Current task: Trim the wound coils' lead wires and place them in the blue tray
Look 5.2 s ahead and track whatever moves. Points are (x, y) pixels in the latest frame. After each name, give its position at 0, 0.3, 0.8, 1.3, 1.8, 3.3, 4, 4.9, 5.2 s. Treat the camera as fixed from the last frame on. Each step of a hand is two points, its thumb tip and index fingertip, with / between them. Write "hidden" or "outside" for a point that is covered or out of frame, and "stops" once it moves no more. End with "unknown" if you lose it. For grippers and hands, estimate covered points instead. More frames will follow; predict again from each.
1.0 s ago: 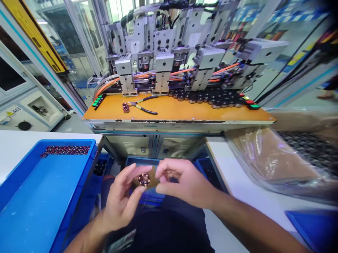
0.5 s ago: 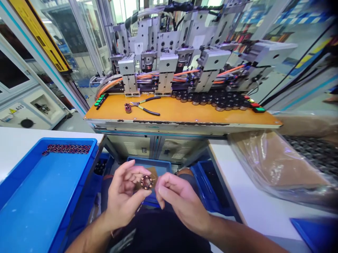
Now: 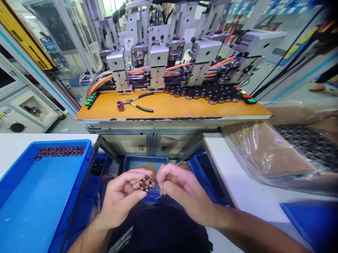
copper-wound stator coil: (146, 183) (149, 186) (148, 194) (150, 200) (151, 202) (144, 209) (149, 208) (149, 189) (149, 204)
left hand: (145, 192)/(146, 180) (151, 199)/(151, 180) (150, 206)/(150, 187) (151, 215)/(153, 193) (153, 213)/(154, 194) (148, 236)/(150, 202) (150, 232)/(155, 205) (148, 216)/(145, 196) (144, 210)/(151, 193)
right hand: (156, 183)/(161, 190) (153, 182)/(162, 192) (156, 183)/(166, 189) (148, 182)/(158, 189) (155, 193)/(159, 204) (166, 214)/(165, 215) (161, 213)/(159, 212) (163, 190)/(158, 195) (163, 207)/(157, 209)

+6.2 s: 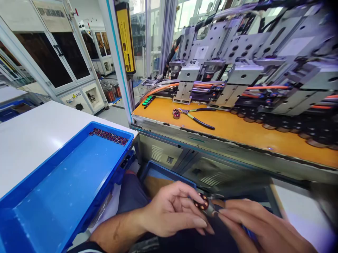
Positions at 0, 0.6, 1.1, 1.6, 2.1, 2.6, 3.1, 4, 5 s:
copper-wound stator coil: (206, 205) (210, 204) (227, 221) (218, 203) (216, 201) (213, 197) (219, 196) (210, 199) (182, 186)
left hand: (205, 230)/(200, 203) (206, 215)/(203, 205) (202, 196)/(213, 200) (218, 214)/(217, 199) (215, 210)/(213, 196) (213, 210)/(211, 196) (216, 214)/(220, 189) (207, 207)/(222, 198) (178, 192)/(188, 191)
right hand: (229, 213)/(221, 212) (238, 215)/(231, 217) (252, 229)/(241, 230) (252, 218)/(247, 223) (234, 203)/(237, 217) (219, 210)/(205, 200) (226, 205)/(225, 198) (257, 208)/(255, 214) (194, 117)/(198, 104)

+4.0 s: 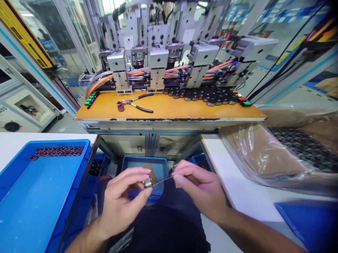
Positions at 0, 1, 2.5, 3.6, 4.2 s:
copper-wound stator coil: (147, 183) (121, 185) hidden (140, 180) (139, 182)
green and black cutting pliers: (137, 103) (135, 103) (166, 197) (167, 198) (164, 200)
left hand: (148, 190)/(152, 179) (122, 191)/(125, 188) unknown
right hand: (176, 173)/(175, 179) (133, 109)/(134, 96) (174, 218)/(157, 185) (184, 226)/(166, 189) (175, 225)/(158, 190)

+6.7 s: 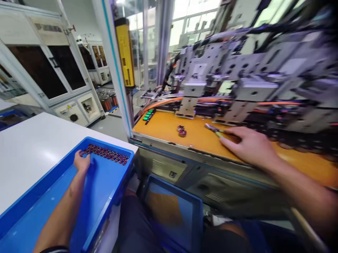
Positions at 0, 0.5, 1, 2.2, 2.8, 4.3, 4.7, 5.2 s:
copper-wound stator coil: (83, 153) (93, 151) stops
red-wound stator coil: (182, 132) (173, 128) (179, 130) (225, 250) outside outside outside outside
green and black cutting pliers: (219, 133) (223, 130) (232, 128) (249, 140) stops
left hand: (91, 148)/(86, 145) (188, 135)/(179, 120) (190, 133)/(172, 122) outside/(229, 228) outside/(237, 232) outside outside outside
right hand: (221, 138)/(221, 133) (220, 134)/(223, 130) (223, 132)/(225, 126) outside outside outside outside outside

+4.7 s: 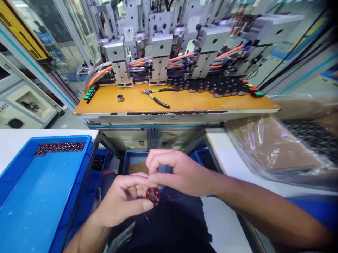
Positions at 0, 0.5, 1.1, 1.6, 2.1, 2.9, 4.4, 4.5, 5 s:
red-wound stator coil: (153, 195) (150, 194) (146, 200) (144, 202) (147, 210) (151, 190) (155, 180) (152, 177) (158, 180)
left hand: (154, 207)/(159, 188) (150, 208)/(152, 186) (151, 225)/(151, 191) (148, 230)/(149, 196) (145, 232)/(155, 202) (154, 203)/(155, 185) (154, 189)/(151, 179) (153, 196)/(143, 182) (153, 186)/(160, 180)
right hand: (146, 179)/(155, 185) (155, 188)/(159, 196) (156, 197)/(163, 210) (167, 205)/(166, 208) (160, 212)/(156, 210) (163, 191)/(159, 194) (172, 187)/(166, 189) (169, 179)/(164, 183) (173, 183)/(169, 187)

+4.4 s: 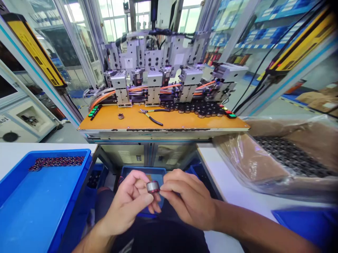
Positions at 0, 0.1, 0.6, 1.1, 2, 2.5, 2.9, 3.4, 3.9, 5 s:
red-wound stator coil: (153, 187) (151, 184) (155, 188) (158, 187) (160, 180) (154, 181) (154, 184) (151, 191) (137, 183) (137, 176)
green and black cutting pliers: (152, 115) (152, 115) (152, 115) (152, 115) (152, 115) (152, 115) (152, 115) (152, 115) (149, 115) (160, 201)
left hand: (152, 196)/(149, 187) (151, 201)/(143, 189) (152, 192)/(157, 188) (160, 200)/(152, 185) (132, 169)/(134, 163) (155, 189)/(156, 176) (154, 193)/(156, 180) (149, 198)/(156, 188) (136, 191)/(140, 186) (135, 185)/(138, 178)
right hand: (167, 191)/(162, 193) (165, 185)/(161, 189) (168, 188)/(165, 192) (170, 183)/(169, 188) (160, 183)/(162, 177) (159, 194)/(159, 183) (162, 184)/(163, 189) (163, 188)/(161, 193) (145, 125)/(145, 116) (172, 227)/(156, 188)

